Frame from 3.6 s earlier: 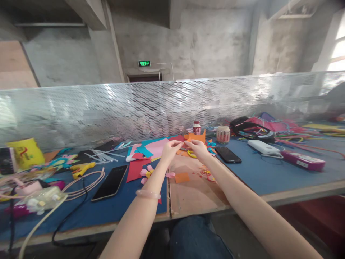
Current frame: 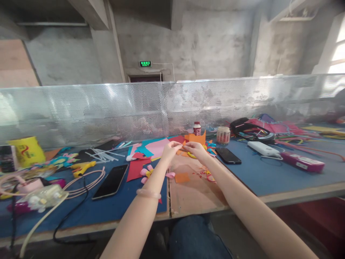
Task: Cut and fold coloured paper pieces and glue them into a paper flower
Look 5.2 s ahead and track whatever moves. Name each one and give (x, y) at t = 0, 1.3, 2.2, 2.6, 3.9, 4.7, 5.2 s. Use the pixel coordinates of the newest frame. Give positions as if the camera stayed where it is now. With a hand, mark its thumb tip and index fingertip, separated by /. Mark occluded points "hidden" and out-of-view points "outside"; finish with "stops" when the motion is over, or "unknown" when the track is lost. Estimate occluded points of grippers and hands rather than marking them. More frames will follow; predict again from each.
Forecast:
left hand: (182, 146)/(182, 146) (182, 142)/(181, 141) (181, 141)/(180, 141) (181, 141)/(180, 141) (181, 141)/(178, 138) (185, 144)/(183, 141) (184, 144)/(184, 142)

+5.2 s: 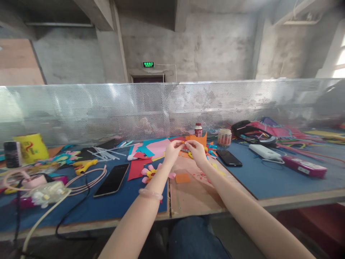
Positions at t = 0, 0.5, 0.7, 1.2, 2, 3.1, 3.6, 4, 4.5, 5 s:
right hand: (186, 143)/(185, 144) (185, 144)/(182, 143) (186, 143)/(184, 141) (187, 143)/(184, 142) (183, 146)/(181, 148) (183, 146)/(181, 148) (184, 146)/(182, 149) (185, 146)/(182, 149) (182, 148)/(182, 150) (184, 149)/(185, 151)

